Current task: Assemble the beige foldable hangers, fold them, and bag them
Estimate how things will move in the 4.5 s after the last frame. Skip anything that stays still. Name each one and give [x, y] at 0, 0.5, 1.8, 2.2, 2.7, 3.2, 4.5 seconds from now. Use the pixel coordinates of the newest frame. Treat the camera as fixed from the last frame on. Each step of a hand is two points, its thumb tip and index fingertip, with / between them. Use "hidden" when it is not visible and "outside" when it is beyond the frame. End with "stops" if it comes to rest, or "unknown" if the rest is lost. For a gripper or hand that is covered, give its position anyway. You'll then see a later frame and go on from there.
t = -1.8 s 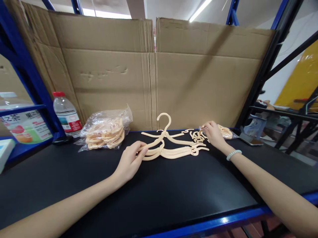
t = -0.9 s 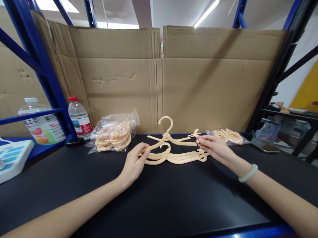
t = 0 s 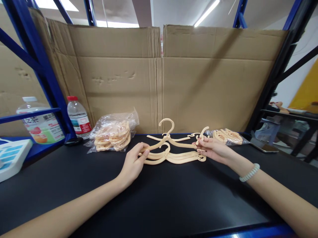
beige plastic hanger: [167, 138] [168, 140] [168, 138] [166, 144] [166, 154] [167, 153] [167, 150]
beige hanger end piece: [202, 134] [200, 140] [205, 134] [204, 139] [205, 152] stops
left hand: [149, 150]/[150, 151] [149, 150]/[150, 151] [153, 153]/[153, 157] [144, 155]/[145, 157] [141, 164]/[140, 167] [143, 165]/[142, 168] [162, 172]/[166, 161]
right hand: [197, 141]/[198, 142] [196, 146]/[199, 146] [196, 141]/[201, 140] [203, 136]/[201, 137] [206, 153]/[205, 152] [208, 157]/[208, 157] [180, 171]/[176, 153]

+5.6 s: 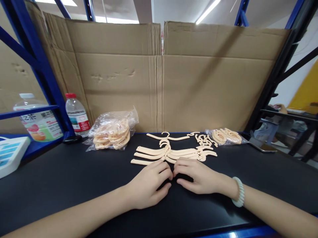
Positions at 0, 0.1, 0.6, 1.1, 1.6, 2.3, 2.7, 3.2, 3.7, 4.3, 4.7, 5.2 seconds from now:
beige plastic hanger: [167, 138] [167, 138] [167, 138] [167, 138] [166, 138] [170, 130] [169, 140] [172, 143] [169, 139] [164, 137] [165, 138] [166, 139]
beige hanger end piece: hidden hidden hidden hidden hidden hidden hidden hidden [212, 130] [200, 127] [199, 131] [199, 131]
left hand: [168, 185]/[173, 183] [168, 185]/[173, 183] [168, 183]/[175, 184] [167, 183]/[175, 184] [168, 182]/[165, 186] [150, 147]/[151, 138] [154, 155]/[153, 161] [156, 157]/[153, 165] [154, 155]/[154, 159] [150, 151]/[149, 156] stops
right hand: [180, 183]/[176, 182] [180, 181]/[176, 182] [178, 180]/[174, 181] [179, 169]/[177, 172] [181, 139]/[179, 139] [184, 142]/[188, 141] [208, 123]/[207, 124] [215, 142]/[216, 146] [213, 133]/[219, 139] [196, 135]/[197, 138] [196, 137]/[199, 138] [195, 139]/[200, 139]

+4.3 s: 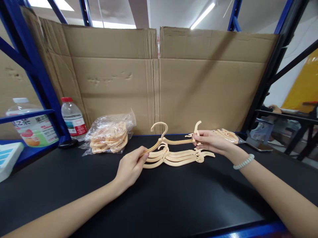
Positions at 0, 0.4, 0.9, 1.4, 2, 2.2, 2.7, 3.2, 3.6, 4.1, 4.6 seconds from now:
beige plastic hanger: [162, 139] [162, 141] [164, 142] [162, 140] [158, 142] [156, 143] [164, 152] [164, 151] [164, 150] [165, 147] [166, 146]
beige hanger end piece: [197, 129] [196, 134] [196, 133] [196, 132] [195, 130] [196, 133] [203, 150] stops
left hand: [148, 154]/[147, 159] [148, 154]/[147, 160] [148, 155]/[147, 160] [148, 155]/[148, 159] [145, 153]/[145, 153] [144, 155]/[143, 155] [142, 165]/[142, 168] [148, 171]/[151, 166] [159, 176]/[159, 160] [156, 166]/[158, 154] [156, 164]/[156, 152]
right hand: [193, 137]/[194, 140] [193, 139]/[196, 140] [192, 141]/[197, 141] [188, 141]/[194, 141] [188, 140]/[189, 138] [192, 135]/[190, 135] [205, 152]/[203, 151] [203, 157]/[201, 155] [173, 167]/[173, 152] [175, 159]/[174, 147] [176, 157]/[175, 146]

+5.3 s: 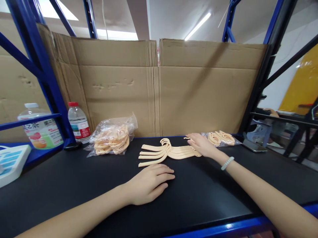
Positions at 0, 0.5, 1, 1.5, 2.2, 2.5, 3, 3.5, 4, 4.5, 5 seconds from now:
beige plastic hanger: [166, 155] [166, 155] [166, 155] [166, 155] [166, 155] [166, 155] [166, 155] [166, 155] [165, 150] [170, 142] [176, 140]
beige hanger end piece: hidden hidden hidden hidden hidden [197, 134] [157, 162] [155, 162] [143, 153] [133, 149] [134, 147]
left hand: [167, 186]/[177, 180] [166, 186]/[176, 180] [165, 185]/[174, 179] [166, 184]/[175, 178] [166, 184]/[175, 178] [167, 183]/[174, 177] [166, 165]/[162, 167] [160, 159]/[158, 162] [158, 160]/[151, 155] [147, 150]/[145, 149] [148, 150]/[143, 152]
right hand: [189, 141]/[186, 137] [207, 142]/[206, 143] [208, 143]/[202, 142] [208, 142]/[204, 145] [208, 140]/[207, 144] [198, 134]/[196, 135] [171, 173]/[167, 175] [176, 157]/[175, 147] [177, 154]/[176, 154] [181, 147]/[180, 147] [182, 145]/[181, 146]

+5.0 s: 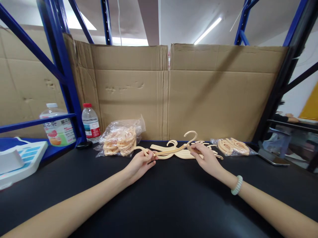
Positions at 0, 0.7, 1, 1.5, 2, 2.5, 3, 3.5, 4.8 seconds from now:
beige plastic hanger: [187, 145] [187, 151] [184, 150] [183, 144] [179, 153] [180, 162] [180, 159] [178, 160] [178, 165]
beige hanger end piece: [143, 150] [143, 150] [141, 150] [141, 153] [140, 164] [136, 173] [138, 169] [133, 170] [134, 171]
left hand: [156, 154]/[151, 155] [155, 157]/[150, 157] [156, 156]/[149, 156] [154, 155]/[152, 155] [172, 190]/[185, 188] [173, 189]/[175, 170] [174, 186]/[174, 165] [171, 186]/[174, 169] [174, 192]/[181, 171]
right hand: [192, 151]/[190, 152] [192, 154]/[188, 154] [190, 156]/[186, 155] [190, 153]/[186, 148] [190, 162]/[187, 160] [187, 166]/[183, 158] [184, 163]/[181, 153] [185, 165]/[187, 167] [182, 169]/[179, 158]

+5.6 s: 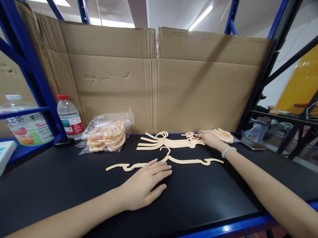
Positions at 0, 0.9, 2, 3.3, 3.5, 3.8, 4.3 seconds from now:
beige plastic hanger: [163, 144] [163, 144] [163, 144] [169, 130] [173, 130] [175, 134] [174, 136]
beige hanger end piece: hidden hidden [165, 164] [119, 142] [118, 140] [124, 141] [123, 141]
left hand: [164, 186]/[175, 175] [164, 187]/[175, 175] [166, 164]/[167, 166] [140, 141]/[137, 143] [137, 141]/[135, 143] [138, 145]/[132, 147] [138, 146]/[132, 147]
right hand: [203, 137]/[195, 136] [200, 136]/[198, 138] [167, 166]/[163, 172] [185, 140]/[185, 138] stops

